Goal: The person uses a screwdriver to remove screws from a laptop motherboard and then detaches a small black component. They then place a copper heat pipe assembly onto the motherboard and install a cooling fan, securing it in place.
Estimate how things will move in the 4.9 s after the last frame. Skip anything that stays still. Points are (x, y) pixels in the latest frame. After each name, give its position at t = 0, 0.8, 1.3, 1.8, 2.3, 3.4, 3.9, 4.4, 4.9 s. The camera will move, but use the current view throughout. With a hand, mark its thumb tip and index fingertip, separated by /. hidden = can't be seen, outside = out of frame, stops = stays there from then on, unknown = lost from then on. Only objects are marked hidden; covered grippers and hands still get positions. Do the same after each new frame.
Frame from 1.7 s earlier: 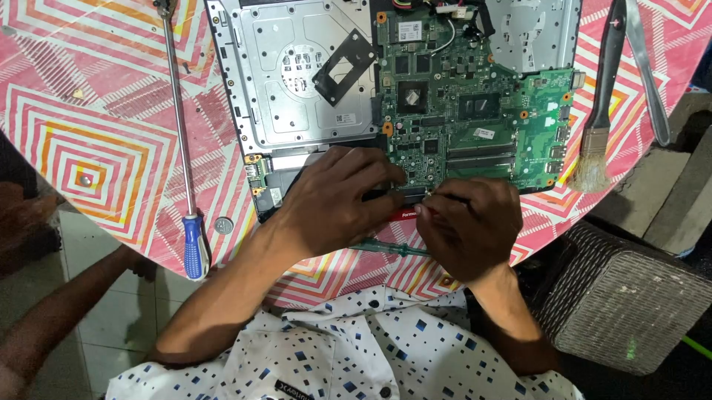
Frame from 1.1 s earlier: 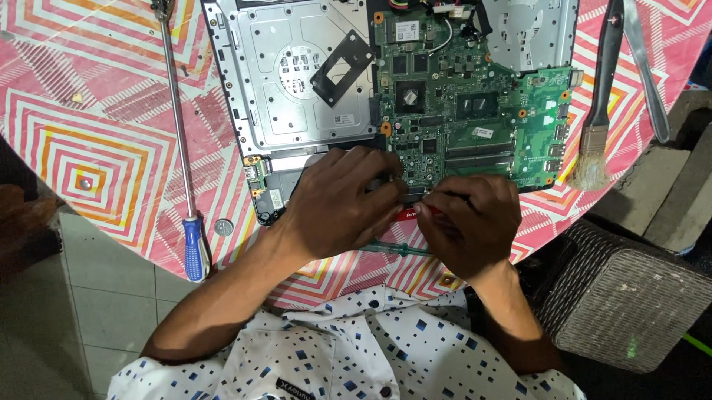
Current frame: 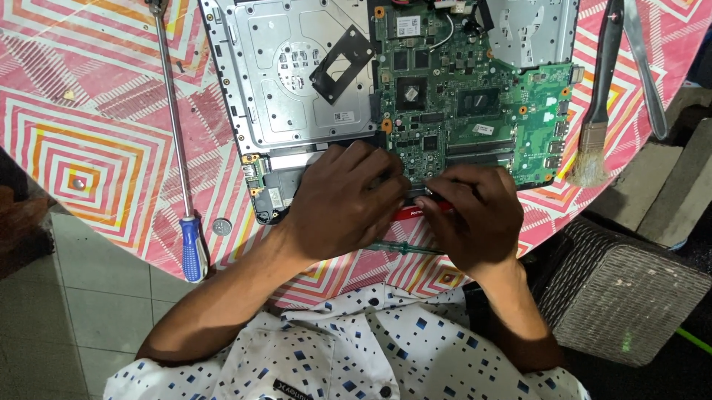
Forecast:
green precision screwdriver: (397, 247) (397, 247) (397, 247) (397, 247) (402, 254) (520, 219) stops
left hand: (398, 203)/(396, 191) (399, 193)/(402, 189) (407, 211)/(401, 187) (404, 206)/(399, 188) (402, 192)/(391, 192) (403, 195)/(396, 189) (405, 192)/(394, 189) (402, 195)/(394, 188) (406, 188)/(397, 189)
right hand: (423, 200)/(426, 183) (423, 198)/(430, 184) (423, 198)/(429, 186) (420, 193)/(436, 194) (414, 266)/(424, 252) (458, 204)/(462, 205) (453, 200)/(454, 199) (451, 198)/(451, 194) (454, 198)/(452, 192)

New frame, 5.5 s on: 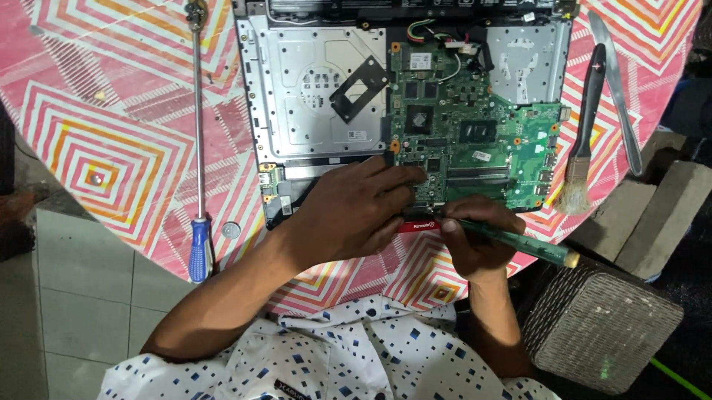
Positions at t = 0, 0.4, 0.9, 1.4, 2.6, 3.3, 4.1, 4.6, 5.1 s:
green precision screwdriver: (508, 238) (513, 238) (514, 234) (518, 238) (522, 220) stops
left hand: (402, 216)/(406, 201) (410, 200)/(407, 207) (416, 199)/(403, 211) (398, 212)/(397, 211) (396, 228)/(411, 205) stops
right hand: (448, 219)/(449, 218) (454, 214)/(457, 217) (453, 209)/(453, 210) (461, 216)/(465, 215) (486, 219)/(476, 229) (475, 221)/(468, 235) (478, 231)/(463, 230) stops

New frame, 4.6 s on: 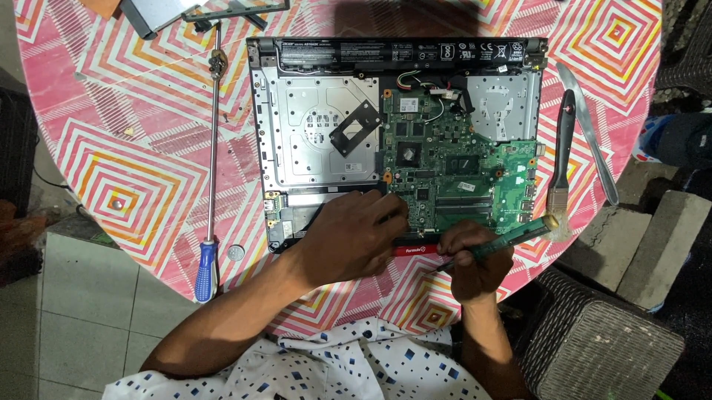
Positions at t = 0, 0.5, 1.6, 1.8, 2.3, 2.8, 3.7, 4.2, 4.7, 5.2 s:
green precision screwdriver: (498, 243) (498, 243) (498, 243) (498, 244) (498, 243) (498, 245) (366, 289) (365, 284) (361, 286) (366, 280)
black rectangular bracket plate: (355, 128) (355, 128) (355, 128) (355, 128) (355, 128) (355, 128) (350, 147) (351, 165) (353, 184) (354, 180)
left hand: (391, 247)/(405, 223) (390, 247)/(407, 223) (389, 246)/(405, 224) (389, 248)/(406, 224) (388, 250)/(406, 225) (373, 200)/(372, 186) (337, 174)/(333, 156) (341, 182)/(343, 188) (346, 229)/(343, 204) (190, 46)/(190, 12)
right hand: (462, 255)/(451, 252) (462, 255)/(451, 254) (464, 254)/(452, 251) (463, 254)/(451, 251) (464, 254)/(451, 251) (465, 256)/(451, 252) (380, 290)/(367, 283) (374, 287)/(371, 282) (374, 287)/(368, 278) (382, 281)/(376, 271)

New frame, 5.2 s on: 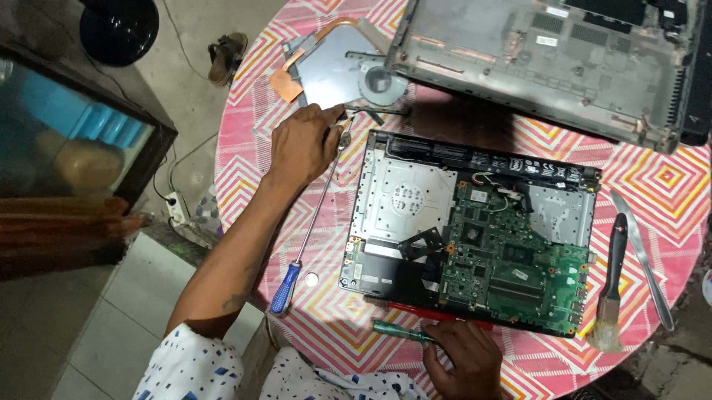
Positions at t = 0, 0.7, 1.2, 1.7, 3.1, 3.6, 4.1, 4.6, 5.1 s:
small black ribbon cable: hidden (344, 196) (440, 301) (437, 289) (439, 311) (438, 297) (442, 305) (453, 298) (444, 274)
left hand: (335, 128)/(340, 107) (341, 211)/(338, 214) (433, 306)/(434, 297) (427, 286)/(435, 276) (434, 314)/(442, 309) (433, 302)/(439, 299) (433, 316)/(437, 311) (436, 308)/(434, 299) (432, 301)/(427, 294)
right hand: (428, 339)/(426, 327) (426, 341)/(430, 335) (431, 316)/(440, 300) (443, 306)/(454, 290) (448, 320)/(442, 313) (443, 304)/(441, 295) (442, 310)/(456, 305) (456, 304)/(460, 304) (446, 272)/(448, 271)

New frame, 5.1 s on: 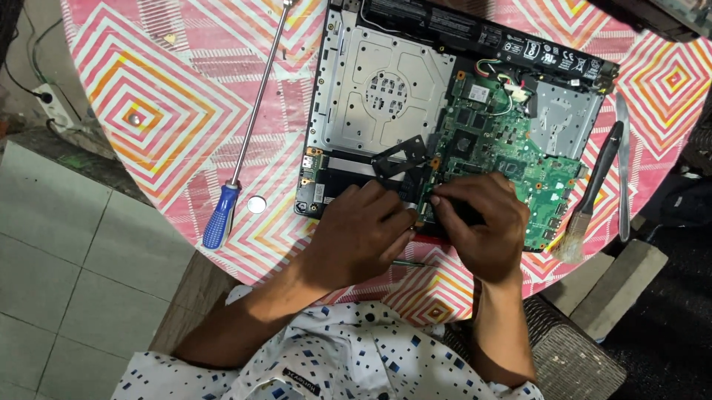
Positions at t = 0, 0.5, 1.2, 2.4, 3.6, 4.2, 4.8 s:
small black ribbon cable: (429, 197) (429, 194) (435, 186) (420, 183) (425, 185) (426, 187) (421, 184)
left hand: (414, 230)/(406, 221) (414, 230)/(403, 223) (417, 228)/(402, 224) (420, 231)/(405, 222) (420, 232)/(406, 225) (420, 232)/(406, 226) (434, 228)/(433, 224)
right hand: (432, 195)/(434, 194) (431, 192)/(434, 190) (434, 193)/(453, 193) (439, 192)/(435, 184) (444, 189)/(446, 178) (439, 199)/(436, 195) (459, 196)/(460, 187)

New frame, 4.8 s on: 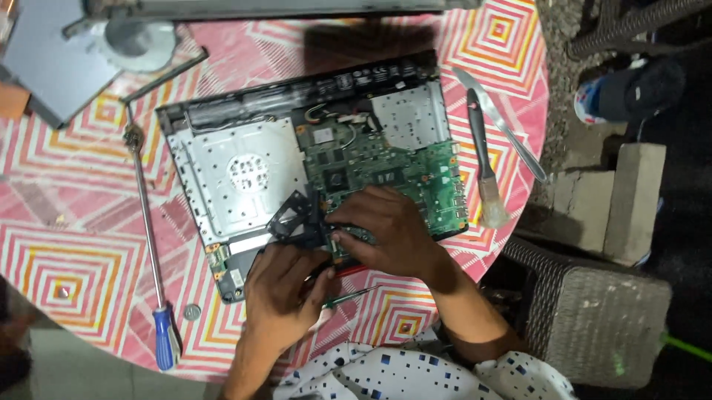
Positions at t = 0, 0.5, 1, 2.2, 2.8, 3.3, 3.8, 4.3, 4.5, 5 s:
left hand: (326, 268)/(327, 263) (336, 265)/(325, 237) (347, 270)/(326, 231) (339, 259)/(322, 229) (333, 263)/(319, 237) (336, 265)/(324, 237) (335, 263)/(327, 234) (333, 262)/(326, 233) (341, 264)/(332, 235) (344, 265)/(335, 237)
right hand: (329, 233)/(330, 223) (446, 206)/(453, 190) (472, 217)/(478, 200) (490, 218)/(493, 201) (513, 211)/(499, 201) (493, 219)/(493, 205) (493, 215)/(490, 204) (486, 211)/(489, 203) (481, 216)/(483, 210) (490, 215)/(487, 209)

